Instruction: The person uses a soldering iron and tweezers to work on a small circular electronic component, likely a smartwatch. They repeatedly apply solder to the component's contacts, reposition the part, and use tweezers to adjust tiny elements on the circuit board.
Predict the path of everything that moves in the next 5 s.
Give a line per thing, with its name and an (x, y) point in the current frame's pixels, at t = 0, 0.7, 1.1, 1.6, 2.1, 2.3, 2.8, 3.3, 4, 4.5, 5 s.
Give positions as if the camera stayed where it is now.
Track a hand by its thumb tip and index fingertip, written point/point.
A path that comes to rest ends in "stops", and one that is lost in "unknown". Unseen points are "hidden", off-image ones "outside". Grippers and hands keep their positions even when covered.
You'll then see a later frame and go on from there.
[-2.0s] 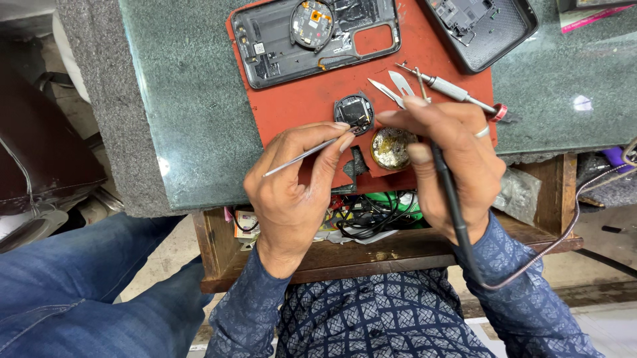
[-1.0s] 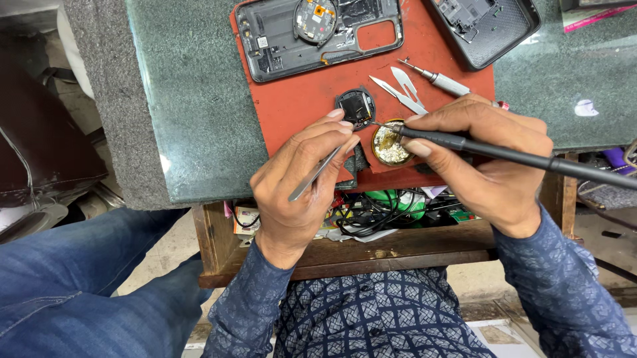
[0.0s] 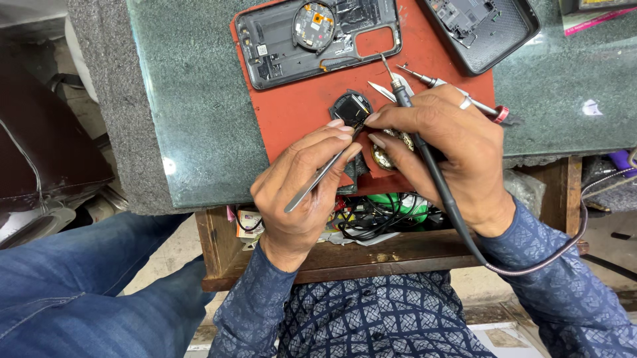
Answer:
black soldering iron: (430, 164) (438, 165) (466, 161) (489, 194) (464, 208) (456, 195) (454, 193) (452, 192) (441, 192) (448, 188) (446, 188)
perforated steel tweezers: (320, 174) (317, 169) (316, 165) (316, 162) (324, 167) (326, 160) (326, 158) (325, 157) (324, 156) stops
left hand: (358, 148)/(342, 137) (352, 146)/(339, 137) (353, 141)/(341, 132) (350, 135)/(338, 126) (353, 136)/(342, 127) (353, 130)/(342, 121) (353, 129)/(342, 120) (353, 128)/(340, 118) (350, 126)/(339, 117) stops
right hand: (380, 136)/(380, 117) (388, 127)/(385, 111) (412, 114)/(406, 75) (419, 142)/(436, 131) (389, 158)/(413, 149) (384, 151)/(406, 143) (383, 147)/(403, 140) (382, 147)/(403, 140) (375, 145)/(394, 140) (383, 140)/(401, 133) (382, 144)/(399, 136)

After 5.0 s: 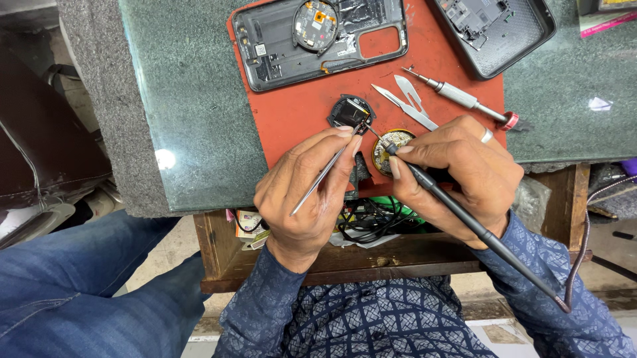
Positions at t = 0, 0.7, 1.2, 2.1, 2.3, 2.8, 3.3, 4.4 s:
black soldering iron: (462, 214) (453, 213) (452, 212) (455, 210) (455, 209) (455, 208) (458, 204) outside
perforated steel tweezers: (323, 174) (322, 172) (322, 170) (324, 168) (324, 168) (326, 165) (327, 163) (287, 198)
right hand: (391, 163)/(411, 156) (383, 162)/(402, 153) (386, 158)/(403, 149) (389, 157)/(403, 148) (389, 159)/(404, 148) (387, 154)/(403, 146) (392, 150)/(408, 141) outside

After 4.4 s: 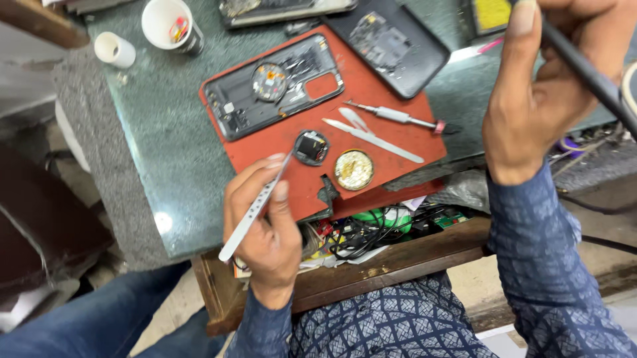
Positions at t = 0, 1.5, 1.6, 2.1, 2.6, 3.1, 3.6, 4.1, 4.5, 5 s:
perforated steel tweezers: (256, 207) (171, 192) stops
round black smartwatch body: (311, 147) (284, 162) (286, 162) (296, 138) (300, 149) (300, 159) (297, 162) (298, 166) stops
round tin of solder flux: (353, 170) (342, 148) (341, 141) (332, 140) stops
left hand: (283, 177)/(274, 166) (274, 194)/(273, 148) (277, 189)/(278, 150) (278, 159)/(276, 112) (277, 167)/(277, 129) (275, 179)/(280, 143) (273, 179)/(278, 152) (272, 181)/(277, 157) stops
right hand: (526, 24)/(537, 19) (317, 188)/(317, 141) (318, 176)/(316, 132) (312, 156)/(306, 126) (306, 160)/(299, 137) (308, 176)/(299, 150) (304, 181)/(296, 158) (303, 184)/(295, 161) (300, 183)/(297, 162) (296, 183)/(299, 163)

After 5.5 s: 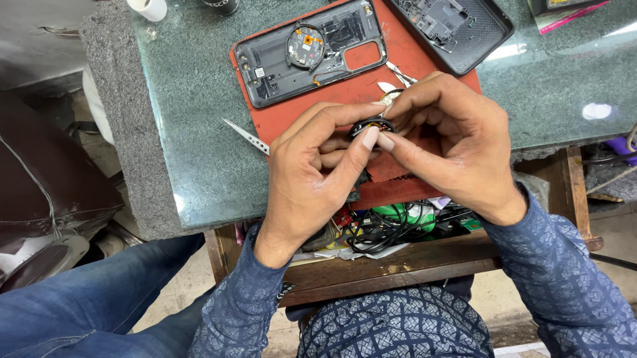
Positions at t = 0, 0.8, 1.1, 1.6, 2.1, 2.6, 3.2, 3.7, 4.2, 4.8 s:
perforated steel tweezers: (251, 138) (251, 138) (251, 138) (251, 138) (251, 138) (271, 184) (364, 187) (384, 139) (375, 133) (366, 133)
round black smartwatch body: (372, 131) (367, 130) (368, 130) (366, 130) (359, 127) (244, 117) (276, 146) (286, 159) (290, 146) (291, 147)
left hand: (369, 133)/(377, 106) (356, 133)/(373, 99) (364, 138)/(375, 100) (362, 136)/(376, 101) (352, 133)/(359, 91) (232, 109)/(229, 84) (263, 130)/(263, 122) (285, 150)/(280, 140) (296, 152)/(292, 136) (293, 155)/(291, 142)
right hand: (385, 139)/(395, 113) (385, 137)/(395, 108) (386, 135)/(391, 110) (393, 129)/(396, 113) (425, 105)/(435, 94) (265, 204)/(273, 175) (357, 212)/(360, 188) (358, 163)/(348, 149) (350, 147)/(346, 134) (340, 150)/(341, 135)

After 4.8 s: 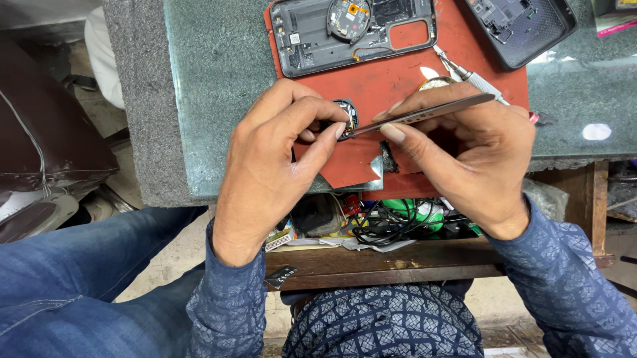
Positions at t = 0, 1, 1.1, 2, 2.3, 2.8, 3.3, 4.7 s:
perforated steel tweezers: (420, 115) (414, 122) (414, 122) (419, 121) (419, 118) (422, 116) (423, 105) (415, 134)
right hand: (394, 130)/(399, 113) (387, 133)/(388, 121) (388, 133)/(388, 122) (394, 131)/(394, 119) (393, 129)/(394, 117) (396, 126)/(401, 112) (394, 120)/(403, 111) (397, 134)/(397, 127)

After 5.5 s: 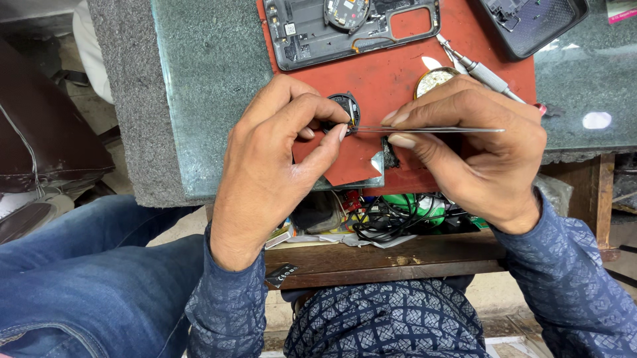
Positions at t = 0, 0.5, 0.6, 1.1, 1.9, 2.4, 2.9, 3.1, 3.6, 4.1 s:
perforated steel tweezers: (426, 130) (423, 138) (422, 139) (427, 118) (431, 112) (603, 54) outside (635, 69) stops
round black smartwatch body: (340, 113) (341, 114) (340, 115) (341, 112) (342, 114) (353, 110) (357, 149) (357, 144) (282, 148) (190, 198)
left hand: (342, 132)/(340, 116) (340, 134)/(339, 118) (339, 135)/(339, 118) (341, 135)/(342, 119) (341, 145)/(342, 119) (354, 123)/(358, 77) (365, 161)/(362, 115) (363, 160)/(371, 111) (276, 153)/(281, 111) (189, 200)/(188, 170)
right hand: (399, 133)/(406, 119) (410, 132)/(401, 126) (405, 134)/(401, 126) (400, 123)/(407, 112) (404, 122)/(413, 105) (533, 60)/(542, 55) outside outside (269, 261)/(266, 244) (230, 229)/(236, 236)

